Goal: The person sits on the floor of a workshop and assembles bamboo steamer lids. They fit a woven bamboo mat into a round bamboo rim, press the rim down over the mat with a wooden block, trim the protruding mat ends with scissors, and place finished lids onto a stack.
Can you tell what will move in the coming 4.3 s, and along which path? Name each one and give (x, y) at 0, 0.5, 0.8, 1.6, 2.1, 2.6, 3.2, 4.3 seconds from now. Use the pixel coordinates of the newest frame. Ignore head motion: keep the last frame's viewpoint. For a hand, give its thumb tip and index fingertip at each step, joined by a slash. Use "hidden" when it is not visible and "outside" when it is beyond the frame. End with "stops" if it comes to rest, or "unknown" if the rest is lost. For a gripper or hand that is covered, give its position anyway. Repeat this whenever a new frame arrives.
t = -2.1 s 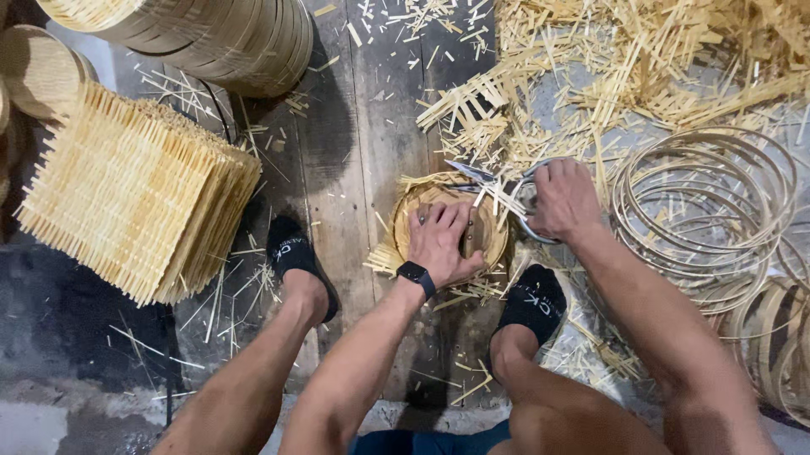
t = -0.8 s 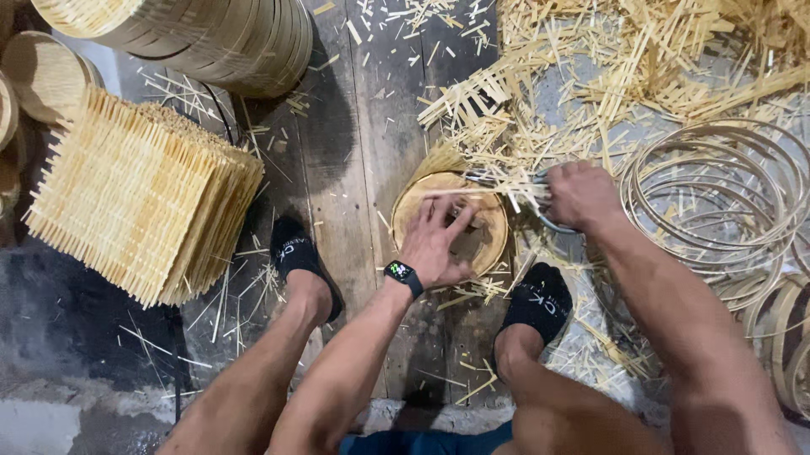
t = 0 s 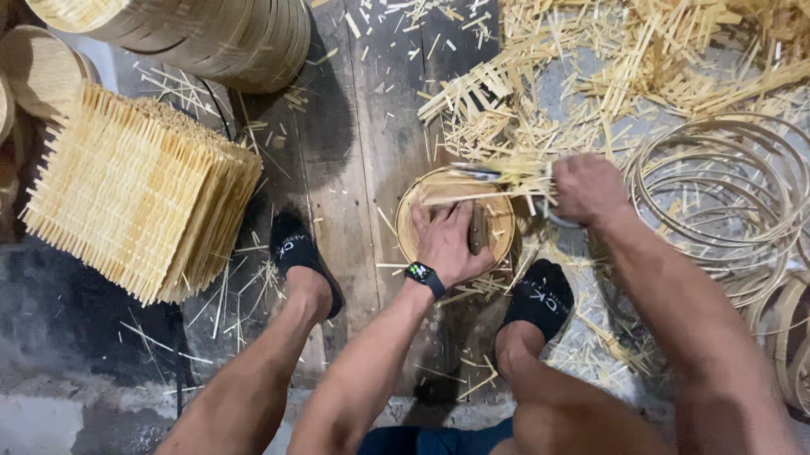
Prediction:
metal scissors: (519, 181) (529, 180) (517, 188) (558, 158) stops
round woven bamboo lid: (454, 225) (452, 229) (452, 233) (452, 234) (465, 240) (460, 237) (466, 215) (452, 236)
left hand: (490, 250)/(468, 194) (474, 262)/(483, 218) (467, 269)/(483, 242) (429, 176)/(421, 176) (463, 182)/(455, 178) (414, 222)/(408, 221) (435, 253)/(440, 247) (384, 213)/(408, 213)
right hand: (552, 187)/(565, 174) (546, 193)/(570, 178) (554, 205)/(563, 184) (538, 192)/(599, 167) (508, 215)/(516, 218) (507, 238)/(509, 238) (503, 246)/(497, 248) (432, 275)/(427, 211)

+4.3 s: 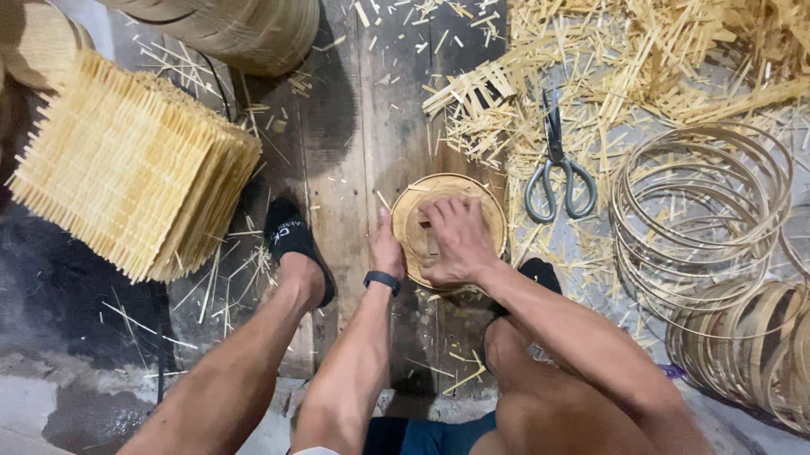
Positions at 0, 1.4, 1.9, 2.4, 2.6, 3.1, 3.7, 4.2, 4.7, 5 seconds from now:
round wooden press block: (445, 233) (590, 216) (572, 216) (515, 211) (472, 196) (423, 189) (423, 189) hidden hidden hidden
round woven bamboo lid: (448, 233) outside outside outside stops
woven bamboo mat: (111, 167) (111, 167) (111, 167) (111, 167) (111, 167) (94, 152) (199, 142) (431, 197) (434, 207) (436, 210)
left hand: (381, 207)/(405, 209) (223, 2)/outside outside (249, 19)/outside (424, 156)/(430, 152) (216, 159)/(154, 114) (283, 212)/(283, 202) (385, 195)/(359, 180) (367, 204)/(347, 187) (326, 196)/(302, 181)
right hand: (427, 269)/(426, 206) (605, 221)/(627, 184) (587, 224)/(615, 186) (576, 206)/(547, 171) (543, 171)/(510, 159) (522, 199)/(512, 201) (537, 193)/(517, 188) (491, 202)/(493, 192) (578, 199)/(601, 186) (685, 245)/(694, 225)

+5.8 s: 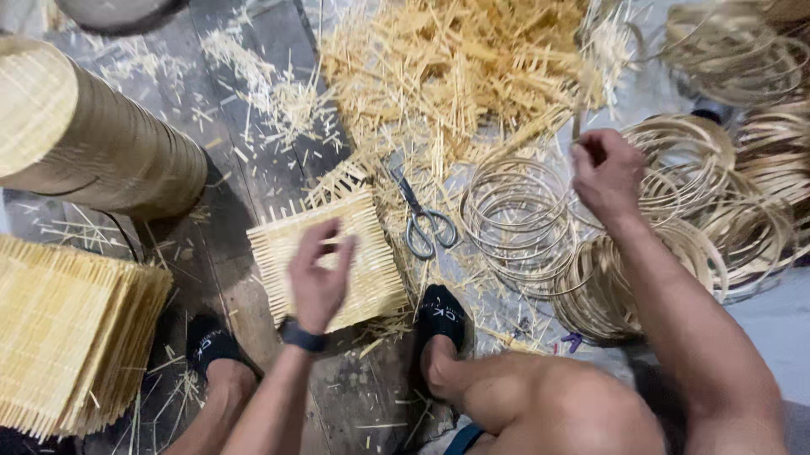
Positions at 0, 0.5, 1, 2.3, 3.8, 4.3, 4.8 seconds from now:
thin bamboo rim: (580, 133) (423, 294) (410, 347) (345, 271) (346, 274) (348, 273) (335, 261)
left hand: (353, 236)/(340, 216) (363, 253)/(381, 238) (290, 230)/(325, 283) (258, 233)/(271, 258) (258, 247)/(274, 269) (258, 253)/(282, 260) (282, 270)/(275, 266)
right hand: (571, 149)/(579, 147) (392, 241)/(392, 220) (333, 287)/(330, 268) (388, 189)/(382, 210) (394, 183)/(375, 215) (388, 199)/(387, 215) (380, 235)/(384, 229)

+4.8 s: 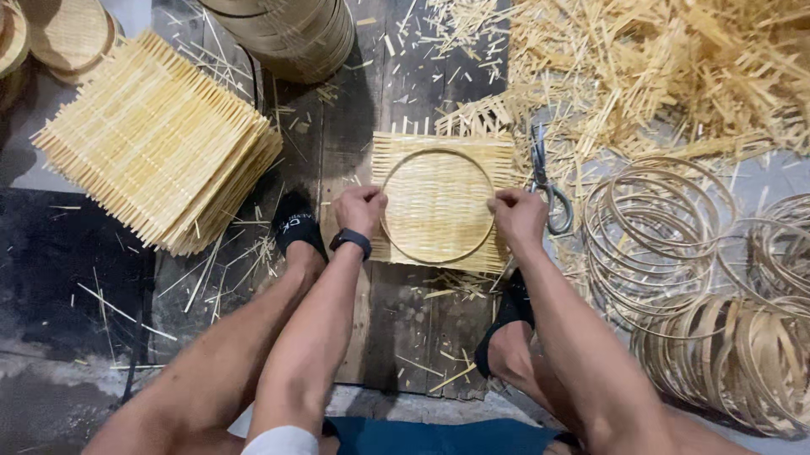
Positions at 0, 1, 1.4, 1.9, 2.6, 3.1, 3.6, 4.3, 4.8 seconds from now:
metal scissors: (542, 185) (542, 185) (542, 185) (542, 185) (542, 185) (542, 185) (537, 184) (537, 222) (520, 211)
round wooden press block: hidden hidden hidden hidden hidden (459, 180) (441, 212) (448, 218) (453, 223)
woven bamboo mat: (442, 201) (442, 201) (442, 201) (451, 196) (444, 211) (483, 180) (444, 209) (449, 213) (456, 219)
thin bamboo rim: (438, 206) (438, 208) (439, 210) (450, 206) (444, 221) (441, 217) (437, 214) (442, 218) (450, 224)
left hand: (384, 192)/(379, 184) (390, 198)/(385, 196) (389, 197)/(384, 193) (441, 160)/(444, 159) (444, 156)/(439, 163) (446, 205)/(449, 184) (472, 233)/(424, 186) (462, 246)/(450, 184) (467, 250)/(447, 187)
right hand: (494, 199)/(499, 195) (491, 198)/(494, 198) (488, 203)/(493, 199) (414, 263)/(411, 223) (463, 159)/(457, 171) (629, 204)/(644, 227) (521, 214)/(554, 196) (524, 243)/(544, 235) (527, 222)/(549, 215)

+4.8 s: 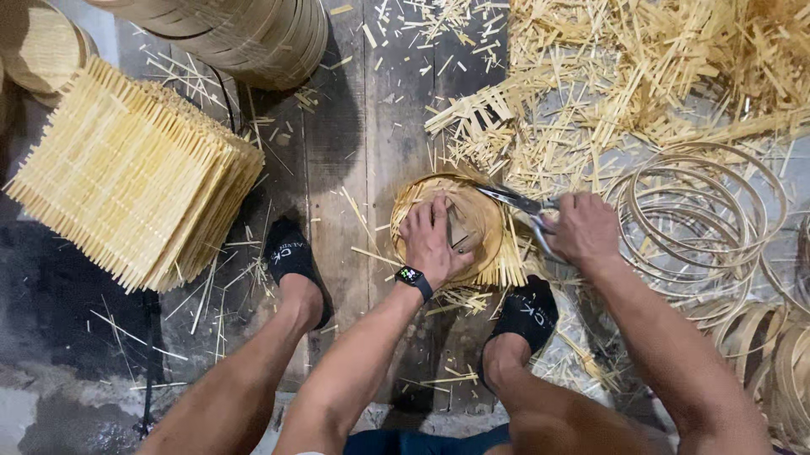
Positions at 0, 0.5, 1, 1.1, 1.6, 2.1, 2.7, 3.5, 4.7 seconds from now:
metal scissors: (529, 210) (515, 205) (532, 206) (532, 205) (509, 197) (504, 199) (525, 208) (527, 209) (516, 204)
left hand: (470, 258)/(443, 192) (461, 275)/(467, 204) (462, 256)/(456, 197) (460, 257)/(461, 196) (448, 262)/(475, 209) (476, 266)/(468, 210) (469, 271)/(470, 229) (467, 269)/(467, 206) (451, 263)/(478, 251)
right hand: (538, 220)/(565, 211) (550, 215)/(566, 209) (541, 210)/(557, 202) (541, 207)/(560, 200) (529, 211)/(552, 191) stops

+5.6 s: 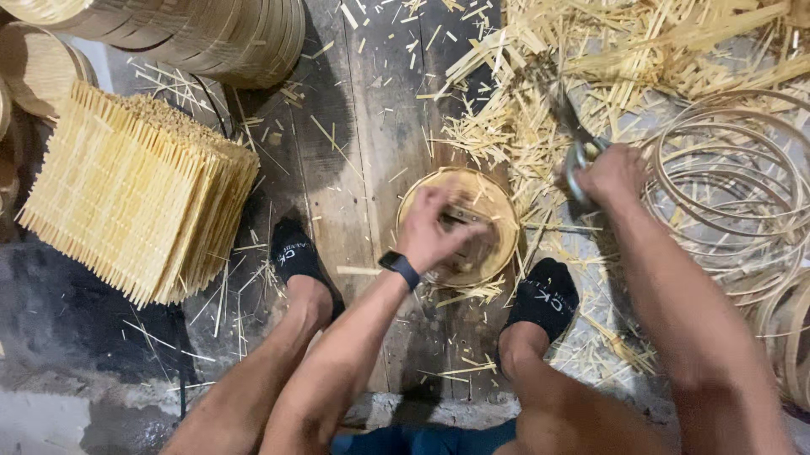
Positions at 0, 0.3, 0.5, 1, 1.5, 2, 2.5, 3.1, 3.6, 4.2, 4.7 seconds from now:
round wooden press block: (459, 227) (465, 237) (465, 237) (465, 237) (464, 232) (464, 214) (473, 210) (444, 223) (473, 225) (551, 220) (553, 228)
woven bamboo mat: (458, 227) (461, 230) (469, 235) (467, 233) (463, 228) (464, 211) (464, 190) (439, 207) (409, 209) (414, 187) outside
thin bamboo rim: (458, 227) (461, 230) (469, 235) (467, 233) (463, 228) (464, 211) (464, 190) (439, 207) (409, 209) (414, 187) outside
left hand: (474, 226)/(451, 179) (442, 156)/(431, 179) (467, 167)/(457, 169) (431, 163)/(425, 164) (412, 218)/(406, 215) (444, 257)/(447, 252) (424, 243)/(422, 227) (384, 186)/(390, 191) (337, 197)/(366, 213) (389, 253)/(398, 234) (207, 49)/(220, 30)
right hand: (555, 171)/(620, 156) (516, 200)/(526, 190) (504, 197)/(510, 196) (505, 212)/(518, 206) (516, 226)/(523, 228) (511, 244)/(508, 248) (486, 261)/(542, 184) (432, 259)/(448, 194) (479, 262)/(508, 173) (559, 246)/(601, 187) (560, 249)/(600, 192)

